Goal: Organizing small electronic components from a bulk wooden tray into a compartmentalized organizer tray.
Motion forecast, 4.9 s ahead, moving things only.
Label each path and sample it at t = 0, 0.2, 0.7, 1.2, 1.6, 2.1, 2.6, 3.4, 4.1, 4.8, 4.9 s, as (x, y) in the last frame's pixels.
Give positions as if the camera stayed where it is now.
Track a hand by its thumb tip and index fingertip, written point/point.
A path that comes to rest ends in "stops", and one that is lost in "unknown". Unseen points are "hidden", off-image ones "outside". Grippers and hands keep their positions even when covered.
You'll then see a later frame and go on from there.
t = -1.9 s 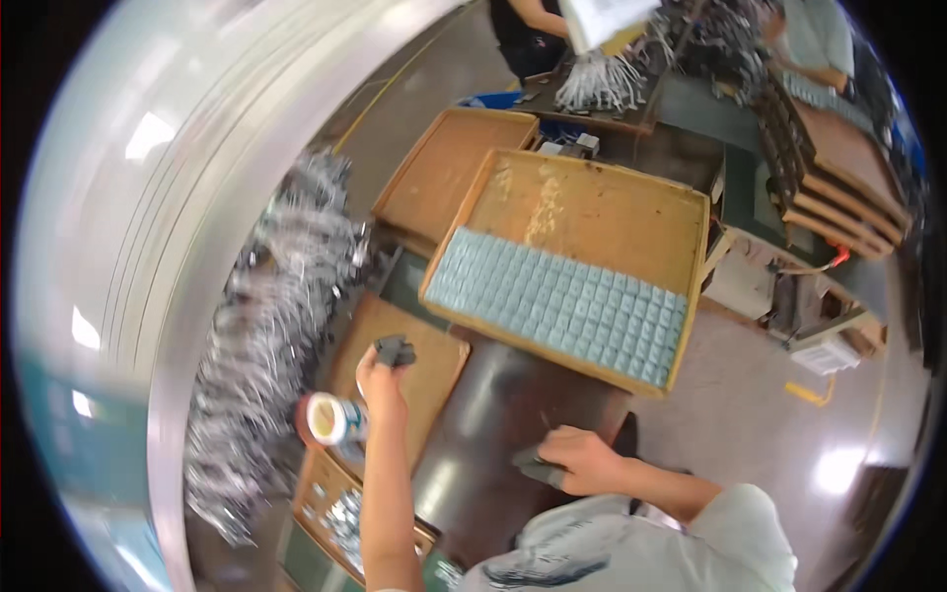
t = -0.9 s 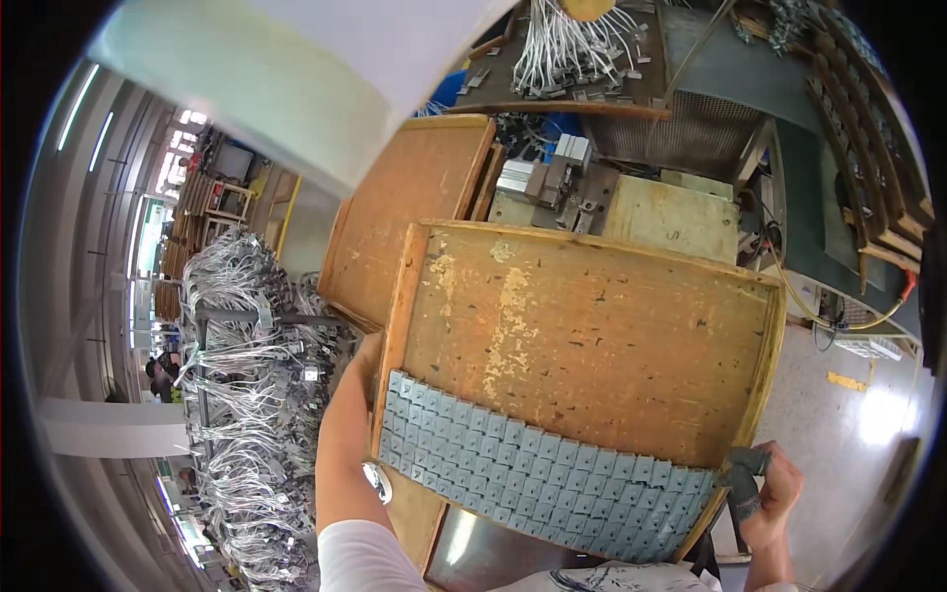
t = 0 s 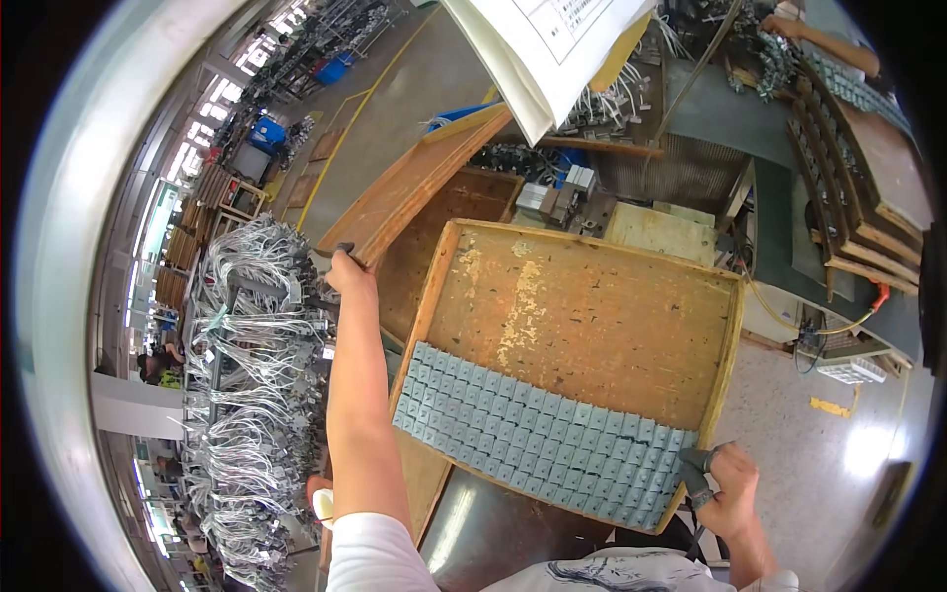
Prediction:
wooden work tray: (414, 185) (431, 193) (464, 385) (412, 543) (408, 560) (467, 585) (488, 546) (481, 539) stops
bunch of small metal components: outside outside outside outside outside outside outside outside outside (440, 533) (440, 533)
left hand: (350, 244)/(347, 243) (369, 263)/(363, 258) (390, 533)/(362, 496) outside outside outside (558, 589)/(564, 574) outside outside (429, 576)/(406, 580) (420, 581)/(399, 586)
right hand: (690, 476)/(692, 463) (685, 479)/(687, 469) (541, 427)/(525, 398) (507, 533)/(485, 516) (388, 519)/(386, 510) (387, 527)/(366, 499) (423, 506)/(410, 484) outside outside (404, 552)/(385, 534) (397, 555)/(376, 539)

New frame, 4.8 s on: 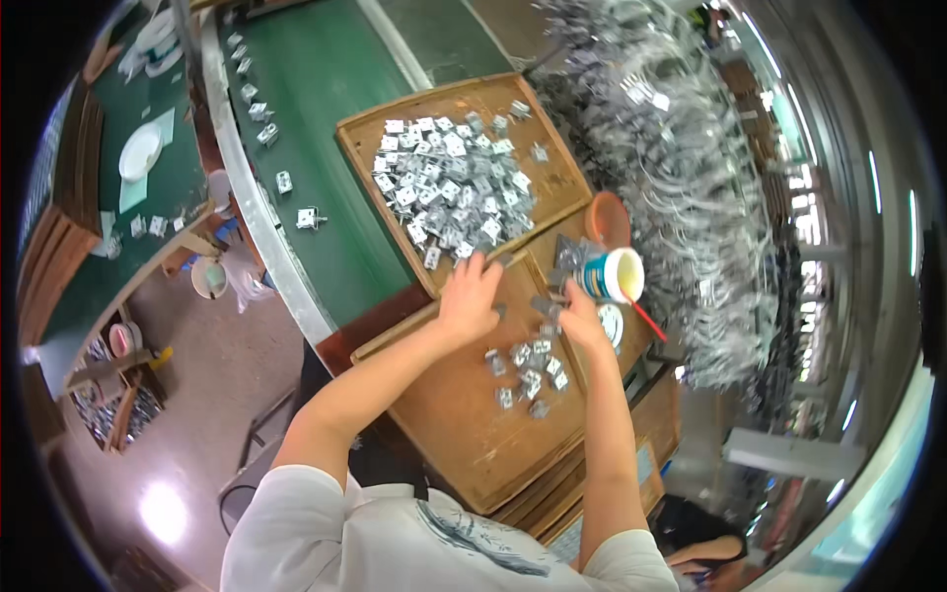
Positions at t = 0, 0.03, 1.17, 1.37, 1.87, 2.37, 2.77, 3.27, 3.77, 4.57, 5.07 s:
handful of small metal components: hidden hidden (552, 250) (542, 335) (492, 360) (489, 323) (488, 323) (498, 325) (525, 310) stops
small metal thermostat body: (308, 219) (308, 219) (308, 219) (308, 219) (308, 219) (308, 219) (308, 219) (308, 219) (324, 254) (522, 355) (546, 380)
gray square metal cover: hidden hidden hidden hidden hidden hidden hidden hidden hidden (642, 467) (655, 482)
left hand: (486, 315)/(495, 277) (482, 293)/(488, 254) (523, 275)/(544, 241) (518, 356)/(544, 332) (480, 406)/(498, 383) (483, 370)/(503, 353) (477, 372)/(500, 351) (490, 376)/(508, 357) (303, 260)/(310, 228) (469, 340)/(480, 341) (496, 358)/(504, 347)
right hand: (535, 314)/(550, 286) (531, 294)/(549, 264) (545, 278)/(552, 241) (534, 358)/(546, 331) (360, 492)/(367, 475) (335, 429)/(343, 423) (328, 421)/(335, 409) (378, 434)/(390, 417) (425, 500)/(426, 494) (640, 471)/(639, 468) (662, 478)/(663, 478)

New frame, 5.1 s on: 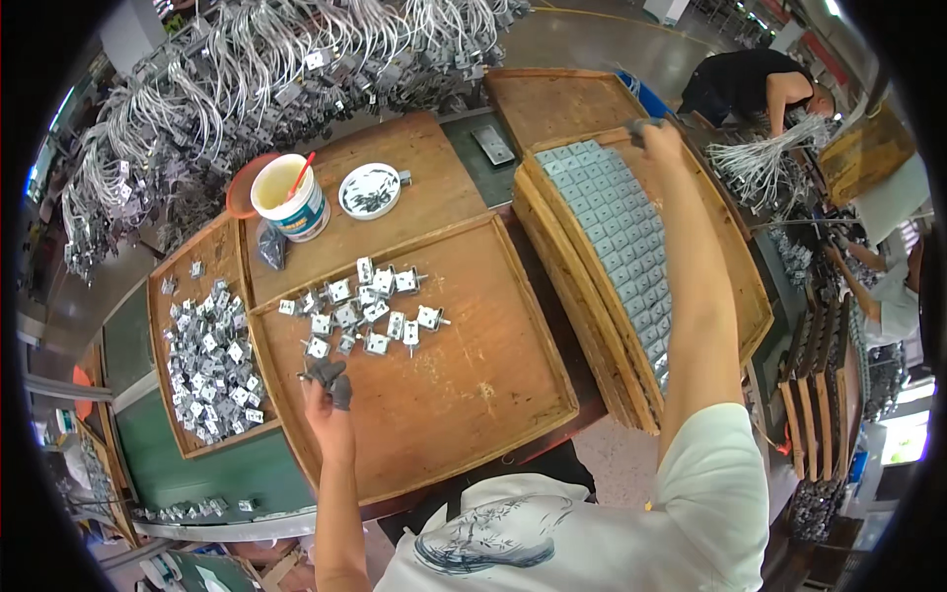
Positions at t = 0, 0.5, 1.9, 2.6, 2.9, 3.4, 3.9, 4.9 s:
small metal thermostat body: (324, 374) (399, 410) (477, 459) (507, 458) (500, 470) (488, 453) (480, 476) (363, 496)
gray square metal cover: (639, 133) (566, 320) (494, 458) (550, 453) (522, 464) (501, 450) (482, 474) (363, 495)
left hand: (346, 380)/(337, 366) (415, 414)/(399, 385) (462, 464)/(465, 440) (492, 463)/(491, 430) (491, 475)/(497, 447) (492, 466)/(487, 429) (494, 487)/(479, 445) (380, 491)/(350, 470)
right hand: (635, 122)/(638, 119) (557, 316)/(553, 291) (494, 460)/(497, 448) (544, 459)/(548, 436) (526, 471)/(526, 450) (513, 454)/(508, 439) (485, 487)/(491, 456) (563, 369)/(576, 341)

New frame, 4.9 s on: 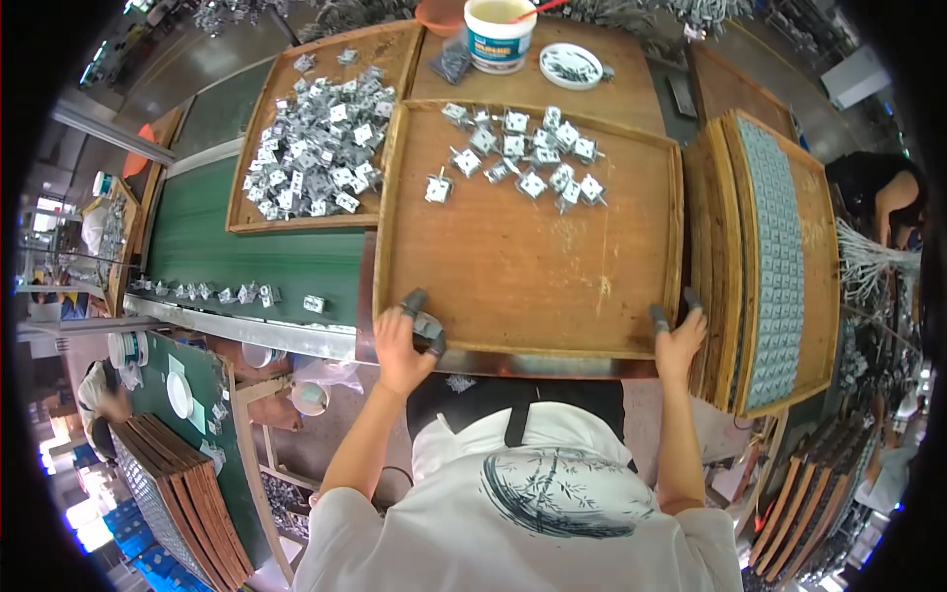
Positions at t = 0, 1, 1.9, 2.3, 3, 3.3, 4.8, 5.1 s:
small metal thermostat body: (426, 327) (639, 310) (661, 327) stops
small metal thermostat body: (314, 303) (314, 303) (327, 303) (392, 271) (590, 327) (593, 319) (648, 326) (648, 326)
small metal thermostat body: (269, 296) (269, 296) (269, 296) (269, 296) (269, 296) (269, 296) (269, 296) (311, 295)
gray square metal cover: (426, 327) (639, 310) (661, 327) stops
gray square metal cover: hidden hidden (800, 144) (683, 242) (594, 324) (589, 317) (648, 326) (648, 326)
left hand: (436, 336)/(422, 297) (625, 326)/(635, 300) (330, 306)/(314, 291) (401, 282)/(395, 258) (576, 344)/(593, 304) (581, 345)/(595, 279) (548, 324)/(568, 283) (324, 301)/(305, 283)
right hand: (665, 312)/(689, 294) (795, 234)/(794, 225) (805, 143)/(800, 133) (683, 240)/(682, 212) (609, 339)/(618, 321) (604, 337)/(616, 318) (778, 143)/(771, 144) (814, 158)/(810, 152)

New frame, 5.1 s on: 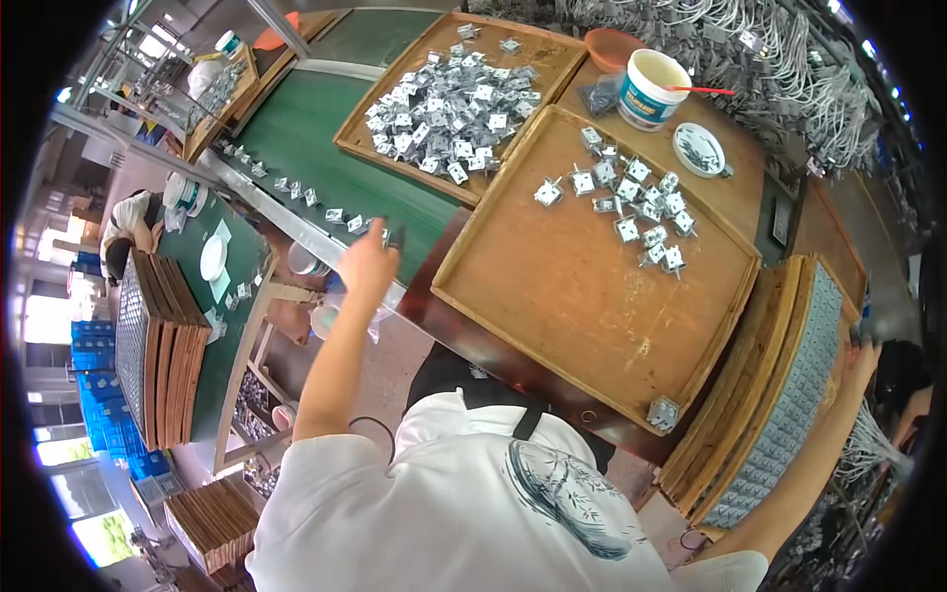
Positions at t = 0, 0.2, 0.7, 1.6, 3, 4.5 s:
small metal thermostat body: (385, 235) (380, 240) (562, 317) (612, 393) (648, 402) (648, 402)
small metal thermostat body: (357, 225) (357, 225) (357, 225) (357, 225) (404, 247) (649, 387)
gray square metal cover: (860, 333) (844, 320) (620, 374) (605, 393) (648, 402) (648, 402)
gray square metal cover: hidden hidden hidden hidden (848, 341) (652, 399)
left hand: (389, 247)/(380, 223) (381, 254)/(370, 239) (552, 332)/(564, 287) (601, 419)/(639, 368) (420, 252)/(419, 230) (615, 393)/(645, 364)
right hand: (866, 330)/(865, 324) (852, 327)/(854, 309) (616, 390)/(633, 364) (599, 419)/(620, 403) (854, 333)/(859, 325) (643, 414)/(655, 396)

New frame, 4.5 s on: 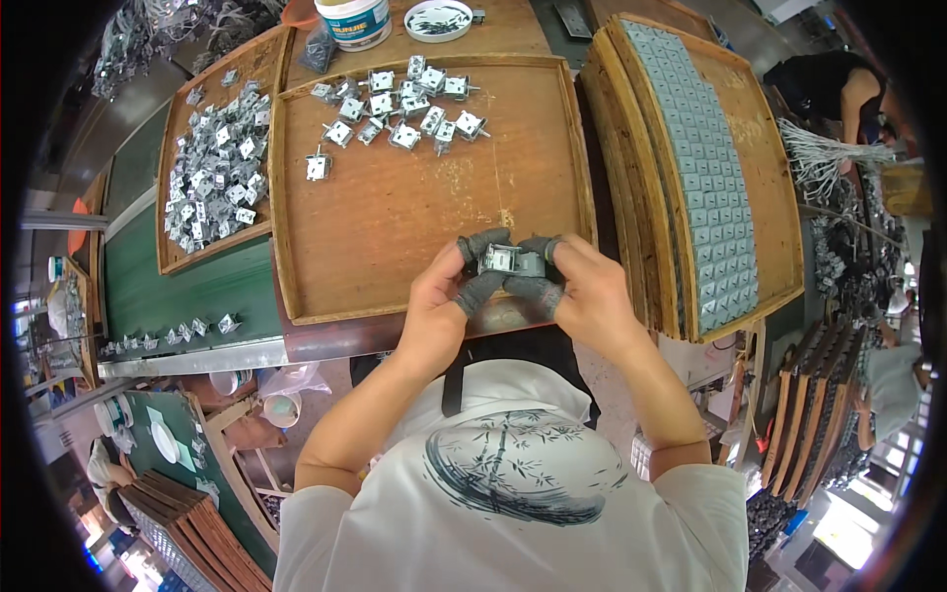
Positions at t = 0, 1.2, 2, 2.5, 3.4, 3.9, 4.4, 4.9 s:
small metal thermostat body: (500, 259) (537, 266) stops
small metal thermostat body: (228, 323) (228, 323) (232, 322) (268, 324) (443, 315) (504, 329) (501, 268) (518, 278)
gray square metal cover: hidden hidden (727, 78) (537, 194) (491, 283) (510, 315) (497, 268) (518, 279)
left hand: (498, 285)/(503, 237) (518, 286)/(532, 255) (248, 314)/(241, 310) (285, 312)/(280, 287) (449, 337)/(447, 287) (501, 369)/(505, 305) (500, 289)/(508, 254) (496, 295)/(505, 248)
right hand: (546, 282)/(539, 257) (747, 120)/(738, 116) (727, 70)/(725, 57) (502, 236)/(499, 197) (484, 327)/(484, 313) (491, 359)/(513, 328) (711, 218)/(713, 209) (711, 105)/(708, 100)

